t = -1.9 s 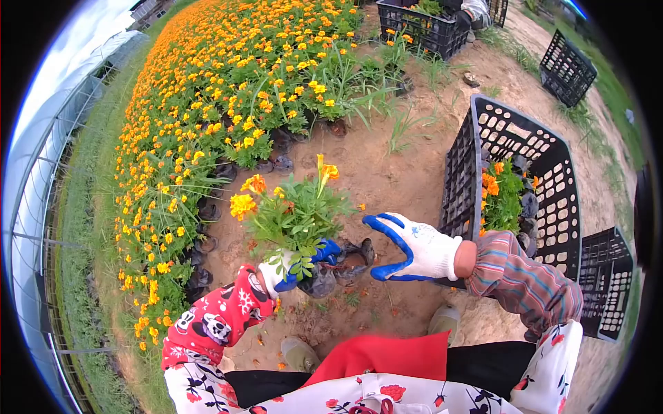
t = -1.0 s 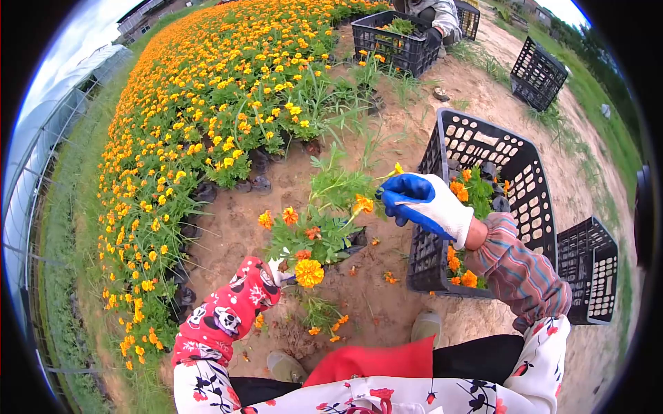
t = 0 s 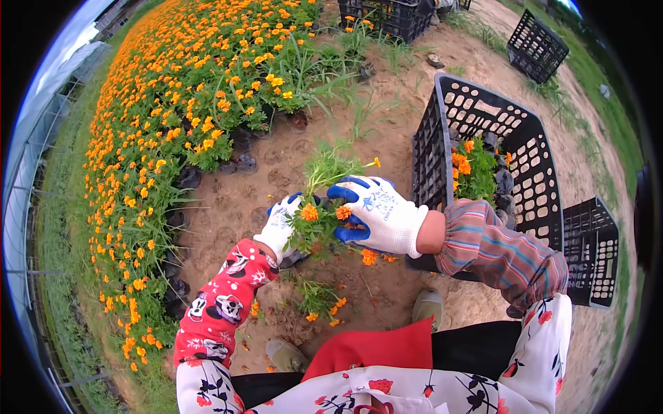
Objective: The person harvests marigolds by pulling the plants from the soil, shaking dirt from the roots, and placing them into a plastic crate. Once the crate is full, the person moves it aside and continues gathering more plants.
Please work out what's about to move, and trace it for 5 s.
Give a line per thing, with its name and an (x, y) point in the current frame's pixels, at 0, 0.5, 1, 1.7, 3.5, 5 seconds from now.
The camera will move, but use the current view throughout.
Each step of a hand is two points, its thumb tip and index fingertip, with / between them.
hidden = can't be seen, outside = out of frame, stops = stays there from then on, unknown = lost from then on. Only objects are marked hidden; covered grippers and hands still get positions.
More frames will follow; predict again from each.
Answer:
bunch of marigolds in black bags: (316, 228) (302, 211) (323, 218) (332, 198) (297, 196) (323, 274)
leafy marigold plant with small yellow bud: (331, 169) (301, 164) (335, 172) (335, 155) (334, 175) (329, 215)
left hand: (312, 222)/(316, 205) (288, 210)/(291, 197) (304, 214)/(312, 197) (308, 204)/(310, 189) (337, 213)/(353, 199) (294, 264)/(299, 260)
right hand: (345, 235)/(336, 204) (362, 227)/(364, 196) (355, 225)/(359, 210) (334, 229)/(360, 233) (355, 212)/(341, 186) (359, 217)/(356, 212)

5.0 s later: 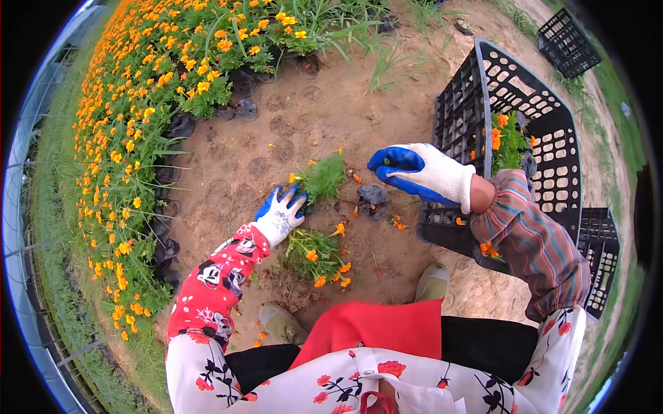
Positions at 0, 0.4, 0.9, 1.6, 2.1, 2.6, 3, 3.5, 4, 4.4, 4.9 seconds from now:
bunch of marigolds in black bags: (314, 254) (314, 254) (314, 254) (308, 111) (370, 100) (360, 101) (438, 60) (427, 88) (384, 111) (375, 119) (344, 62)
left hand: (294, 223)/(299, 219) (284, 208)/(288, 200) (287, 223)/(295, 202) (323, 167)/(338, 142) (386, 137)/(395, 122) (392, 126)/(390, 114) (433, 124)/(427, 93) (355, 78)/(348, 51) (308, 133)/(310, 36) (250, 97)/(232, 62) (279, 53)/(272, 34)
right hand: (384, 179)/(378, 172) (375, 219)/(373, 210) (410, 324)/(405, 313) (398, 152)/(380, 109) (410, 114)/(390, 116) (391, 175)/(374, 136) (435, 119)/(420, 105) (437, 165)/(416, 149) (407, 173)/(399, 161) (401, 177)/(399, 165) (401, 160)/(403, 143)

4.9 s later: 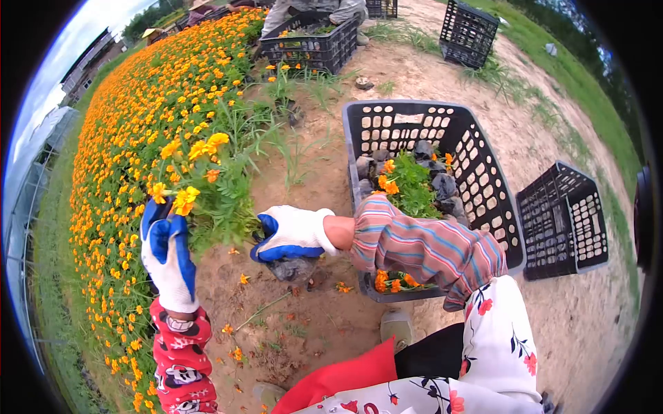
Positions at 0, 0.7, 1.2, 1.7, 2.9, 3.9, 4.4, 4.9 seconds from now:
bunch of marigolds in black bags: (223, 202) (419, 158) (420, 157) (414, 151) stops
bushy marigold plant in black bag: hidden hidden hidden (155, 383) (160, 382) (173, 347) (189, 345) (159, 346)
left hand: (174, 226)/(169, 215) (260, 277)/(261, 272) (270, 301)/(270, 297) (233, 363)/(234, 365) (201, 374)/(196, 371) (235, 359)/(230, 347) (224, 356)/(221, 348) (225, 353)/(220, 340)
right hand: (259, 257)/(271, 241) (445, 157)/(438, 141) (433, 158)/(431, 142) (435, 138)/(436, 125) (221, 330)/(213, 326) (214, 336)/(200, 324) (207, 333)/(196, 328) (201, 340)/(190, 319)

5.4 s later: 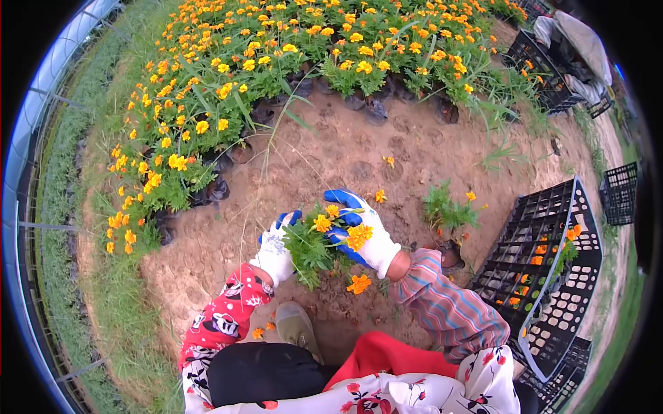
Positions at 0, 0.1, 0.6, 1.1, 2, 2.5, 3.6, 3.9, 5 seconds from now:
bushy marigold plant in black bag: (316, 240) (312, 242) (284, 207) (561, 144) (566, 275) (557, 281) hidden hidden hidden
orange marigold plant in black bag: (189, 176) (189, 176) (189, 176) (189, 176) (189, 176) (189, 176) (189, 176) (188, 170) (306, 226)
left hand: (304, 242)/(300, 219) (300, 240)/(295, 217) (298, 234)/(305, 223) (494, 229)/(494, 178) (348, 272)/(347, 262) (329, 269)/(329, 259) (214, 200)/(183, 196) (218, 176)/(184, 191) (296, 233)/(292, 206)
right hand: (327, 232)/(327, 209) (327, 235)/(325, 216) (339, 244)/(348, 192) (517, 189)/(511, 168) (549, 293)/(568, 276) (553, 294)/(558, 284) (584, 259)/(597, 248) (530, 230)/(534, 197) (327, 235)/(334, 224)

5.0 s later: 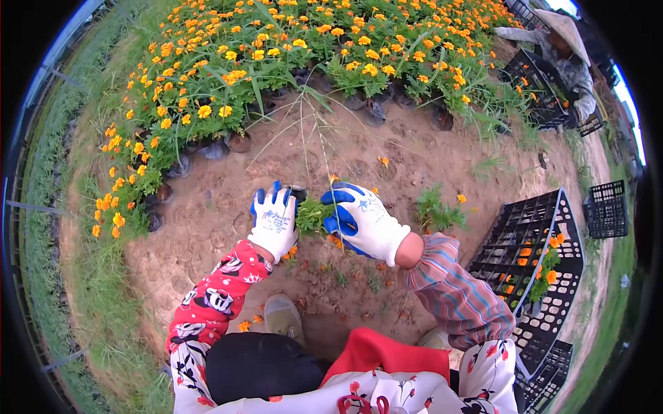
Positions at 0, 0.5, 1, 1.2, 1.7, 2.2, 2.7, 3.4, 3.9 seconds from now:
orange marigold plant in black bag: (311, 214) (314, 219) (327, 186) (383, 157) (557, 297) (531, 290) hidden hidden hidden
yellow-orange marigold bunch in black bags: (126, 219) (126, 219) hidden hidden hidden hidden (125, 224) (153, 221) (230, 213)
left hand: (292, 224)/(291, 196) (292, 226)/(294, 201) (327, 213)/(333, 200) (386, 205)/(387, 180) (440, 229)/(449, 202) (325, 246)/(323, 235) (162, 225)/(150, 236) (181, 218)/(182, 213) (251, 223)/(258, 213)
right hand: (330, 224)/(336, 214) (333, 234)/(335, 222) (331, 240)/(354, 181) (377, 202)/(387, 166) (546, 309)/(549, 298) (513, 328)/(521, 311) (570, 263)/(574, 258) (319, 237)/(313, 221) (261, 232)/(263, 206)

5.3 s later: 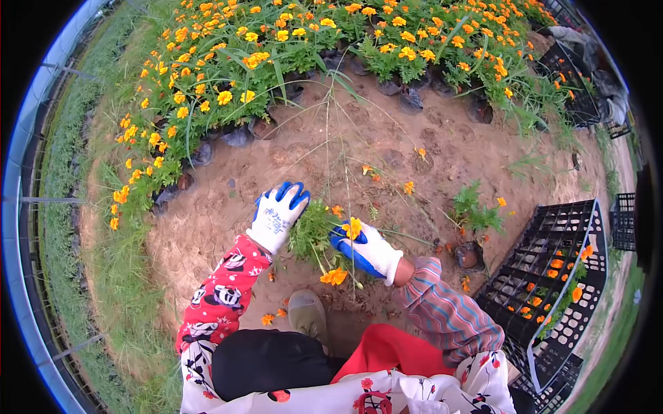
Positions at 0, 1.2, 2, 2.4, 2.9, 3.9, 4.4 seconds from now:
yellow-orange marigold bunch in black bags: (316, 236) (179, 171) (338, 222) (472, 199) (558, 332) (529, 332) (523, 334)
left hand: (287, 207)/(297, 192) (189, 172)/(181, 169) (351, 250)/(357, 237) (399, 250)/(406, 209) (391, 259)/(399, 237) (367, 276)/(367, 264) (359, 274)/(360, 261)
right hand: (343, 236)/(341, 237) (365, 233)/(358, 235) (326, 263)/(330, 230) (465, 271)/(464, 252) (551, 357)/(561, 342) (527, 361)/(546, 339) (525, 367)/(539, 340)

